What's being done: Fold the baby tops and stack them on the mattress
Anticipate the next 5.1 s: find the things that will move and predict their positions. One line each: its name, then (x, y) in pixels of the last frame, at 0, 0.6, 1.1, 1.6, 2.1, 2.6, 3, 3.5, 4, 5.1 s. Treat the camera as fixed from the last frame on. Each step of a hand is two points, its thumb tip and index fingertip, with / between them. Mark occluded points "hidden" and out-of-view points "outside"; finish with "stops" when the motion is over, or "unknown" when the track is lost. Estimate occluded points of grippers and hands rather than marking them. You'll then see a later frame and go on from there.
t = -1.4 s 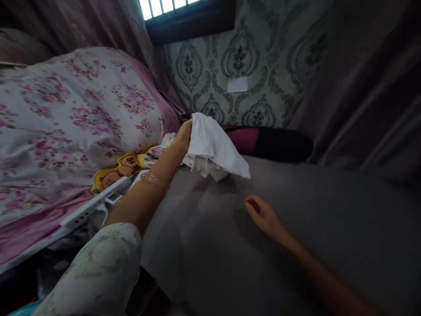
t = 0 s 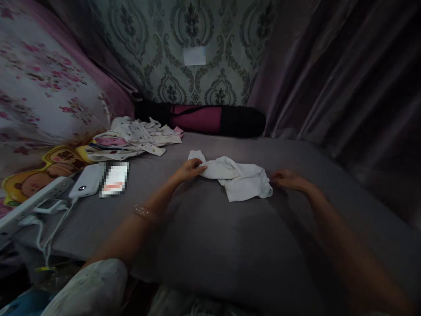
white baby top with bear print: (234, 176) (230, 177) (236, 166) (226, 161) (222, 129) (228, 152) (234, 153) (225, 195) (222, 190) (219, 182)
left hand: (207, 167)/(204, 165) (212, 162)/(210, 164) (214, 147)/(212, 145) (194, 116)/(191, 121) (184, 91)/(184, 93) (197, 102)/(196, 104) (180, 101)/(177, 104) (203, 154)/(202, 158) (205, 152)/(203, 154) (211, 147)/(208, 148)
right hand: (268, 175)/(268, 174) (237, 168)/(239, 170) (260, 150)/(259, 150) (278, 126)/(274, 134) (286, 97)/(277, 114) (278, 105)/(274, 121) (314, 119)/(300, 125) (248, 158)/(251, 165) (241, 157)/(242, 159) (234, 150)/(235, 150)

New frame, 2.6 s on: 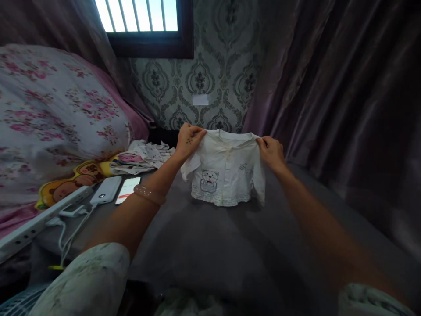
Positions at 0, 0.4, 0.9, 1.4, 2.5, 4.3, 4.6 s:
white baby top with bear print: (226, 168) (229, 165) (223, 209) (221, 206) (218, 200) (219, 191) (218, 193)
left hand: (204, 132)/(204, 133) (199, 132)/(196, 133) (205, 170)/(204, 174) (206, 170)/(204, 172) (211, 167)/(209, 168) unknown
right hand: (257, 135)/(256, 146) (270, 143)/(267, 147) (242, 174)/(245, 180) (236, 174)/(238, 177) (231, 169)/(231, 170) (273, 190)/(270, 192) (259, 179)/(257, 183)

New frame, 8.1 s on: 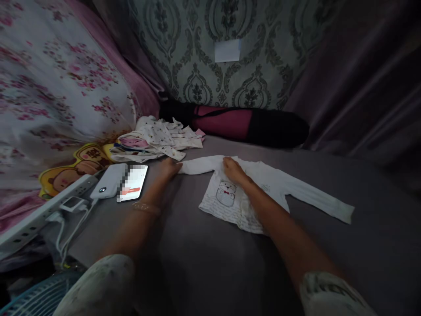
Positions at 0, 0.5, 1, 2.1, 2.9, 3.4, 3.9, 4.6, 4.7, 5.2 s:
left hand: (181, 164)/(176, 167) (178, 154)/(178, 152) (184, 163)/(179, 161) (199, 202)/(206, 196) (227, 191)/(230, 182) (231, 207)/(231, 186) (226, 231)/(235, 231) (239, 225)/(237, 225) (239, 230)/(240, 228) (229, 189)/(228, 177)
right hand: (225, 161)/(222, 159) (210, 163)/(216, 157) (234, 162)/(233, 157) (297, 241)/(287, 228) (254, 193)/(256, 182) (251, 218)/(250, 198) (247, 253)/(241, 230) (249, 213)/(245, 216) (251, 213)/(245, 214) (248, 202)/(249, 188)

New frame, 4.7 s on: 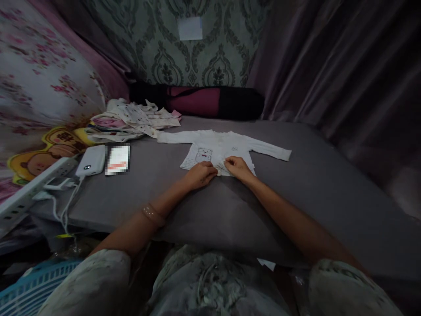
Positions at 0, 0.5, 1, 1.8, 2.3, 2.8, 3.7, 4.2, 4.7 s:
left hand: (216, 174)/(217, 175) (207, 152)/(206, 144) (210, 149)/(205, 144) (214, 137)/(212, 134) (214, 139)/(210, 133) (226, 135)/(226, 133) (249, 144)/(247, 139) (248, 149)/(243, 141) (217, 136)/(218, 132)
right hand: (224, 164)/(221, 166) (222, 157)/(223, 148) (223, 152)/(225, 145) (226, 139)/(228, 134) (228, 137)/(229, 132) (286, 150)/(284, 152) (285, 128)/(283, 129) (260, 124)/(257, 122) unknown

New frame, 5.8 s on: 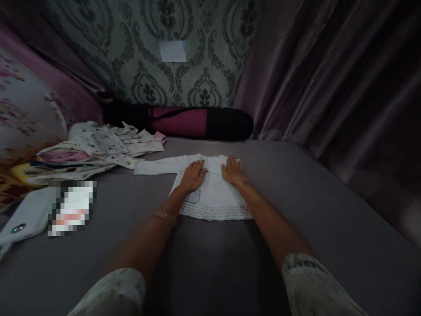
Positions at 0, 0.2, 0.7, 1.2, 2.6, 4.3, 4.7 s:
left hand: (205, 169)/(204, 161) (205, 170)/(203, 163) (207, 171)/(205, 164) (207, 171)/(202, 163) (140, 162)/(137, 162) (189, 163)/(190, 157) (190, 166)/(189, 160)
right hand: (223, 165)/(228, 159) (223, 166)/(229, 159) (229, 165)/(234, 159) (212, 162)/(216, 156) (180, 163)/(183, 160) (215, 159)/(214, 159) (218, 162)/(225, 158)

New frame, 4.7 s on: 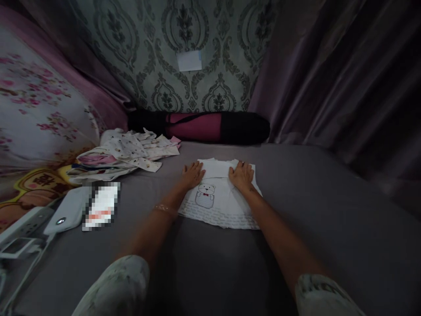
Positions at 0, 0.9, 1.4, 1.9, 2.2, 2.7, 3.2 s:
left hand: (204, 171)/(202, 164) (216, 170)/(214, 163) (220, 169)/(217, 162) (212, 170)/(207, 162) (211, 171)/(206, 163) (207, 198)/(206, 185) (209, 201)/(207, 187)
right hand: (232, 168)/(240, 163) (219, 171)/(218, 164) (228, 169)/(229, 162) (236, 169)/(237, 161) (236, 171)/(237, 164) (226, 201)/(223, 186) (223, 205)/(221, 190)

